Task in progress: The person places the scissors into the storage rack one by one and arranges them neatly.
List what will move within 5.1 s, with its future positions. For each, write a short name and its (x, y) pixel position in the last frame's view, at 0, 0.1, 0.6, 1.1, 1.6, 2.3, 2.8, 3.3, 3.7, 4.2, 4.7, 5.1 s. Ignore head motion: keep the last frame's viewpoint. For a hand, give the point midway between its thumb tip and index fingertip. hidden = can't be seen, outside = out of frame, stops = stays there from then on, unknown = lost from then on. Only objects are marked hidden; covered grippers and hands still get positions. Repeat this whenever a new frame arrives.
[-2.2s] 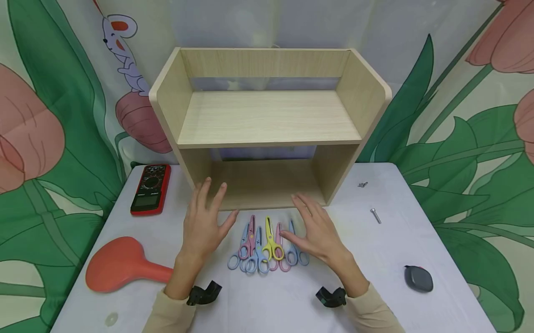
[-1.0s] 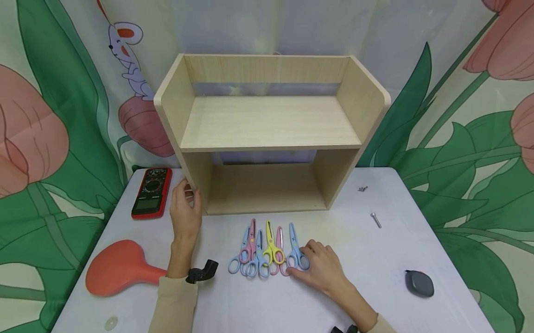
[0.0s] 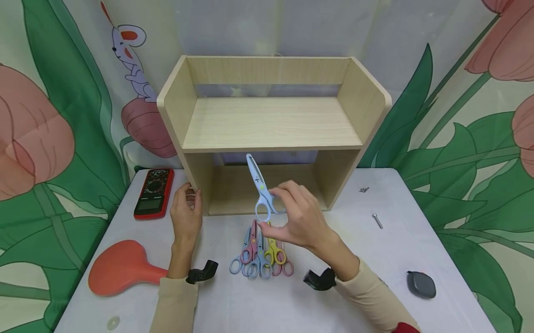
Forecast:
light blue scissors: (262, 190) (256, 175) (228, 136) (201, 129) stops
light blue scissors: (259, 257) (259, 257) (259, 257) (259, 257) (259, 257) (259, 257) (259, 257) (259, 252) (259, 250) (249, 226) (244, 151) (230, 130)
right hand: (267, 207) (260, 192) (230, 147) (202, 135) (206, 134) (247, 219) (262, 265) (260, 269) (261, 264) (250, 242) (244, 169) (231, 143)

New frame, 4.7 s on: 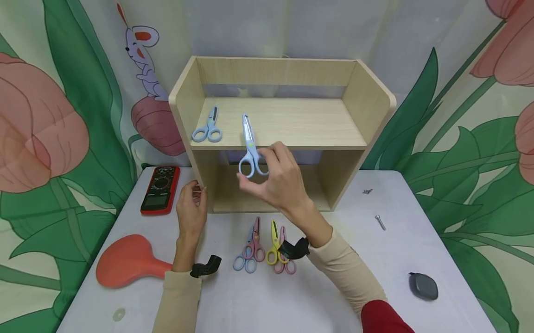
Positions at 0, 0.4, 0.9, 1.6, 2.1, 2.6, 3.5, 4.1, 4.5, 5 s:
light blue scissors: (251, 149) (237, 128) stops
yellow scissors: (276, 245) (276, 245) (276, 245) (276, 245) (276, 245) (275, 244) (266, 232) (268, 160) (266, 127) (264, 123)
right hand: (251, 167) (238, 141) (235, 133) (240, 137) (257, 195) (276, 250) (269, 246) (268, 178) (266, 139) (263, 129)

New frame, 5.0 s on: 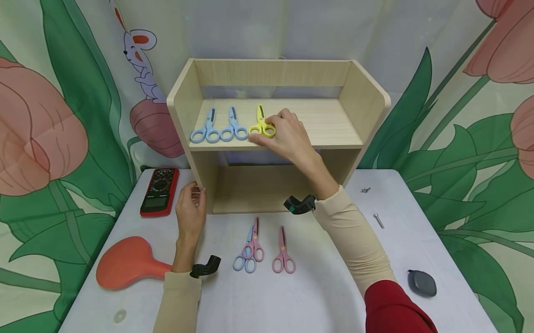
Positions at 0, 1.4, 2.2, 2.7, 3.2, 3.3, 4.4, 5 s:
pink scissors: (255, 242) (255, 242) (255, 237) (246, 217) (268, 164) (274, 152) (287, 124) (286, 124)
right hand: (261, 130) (255, 234) (256, 254) (249, 234) (270, 183) (277, 169) (288, 133) (298, 143)

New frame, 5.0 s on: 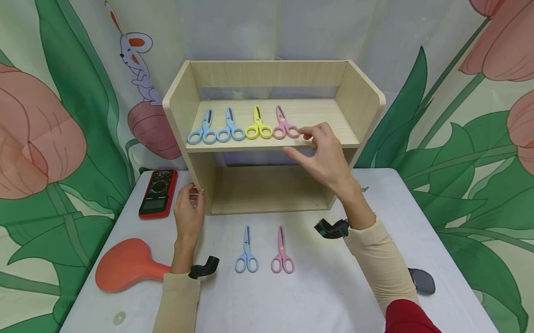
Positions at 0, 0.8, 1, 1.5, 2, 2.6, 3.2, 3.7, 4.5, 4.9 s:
pink scissors: (282, 253) (282, 253) (282, 253) (284, 250) (280, 243) (291, 176) (312, 123) stops
right hand: (294, 143) (286, 246) (286, 257) (285, 268) (282, 255) (293, 193) (314, 134) (313, 133) (287, 175) (260, 226)

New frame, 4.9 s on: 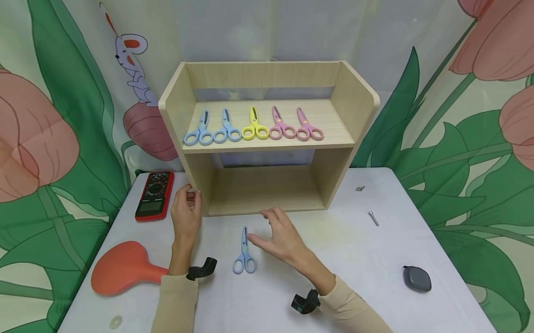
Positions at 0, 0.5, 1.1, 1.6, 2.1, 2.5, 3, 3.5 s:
light blue scissors: (244, 253) (245, 252) (244, 248) (250, 231) (304, 170) (342, 141) (336, 131) (329, 125)
right hand: (257, 227) (247, 267) (249, 262) (254, 246) (305, 189) (342, 153) (340, 142) (336, 130)

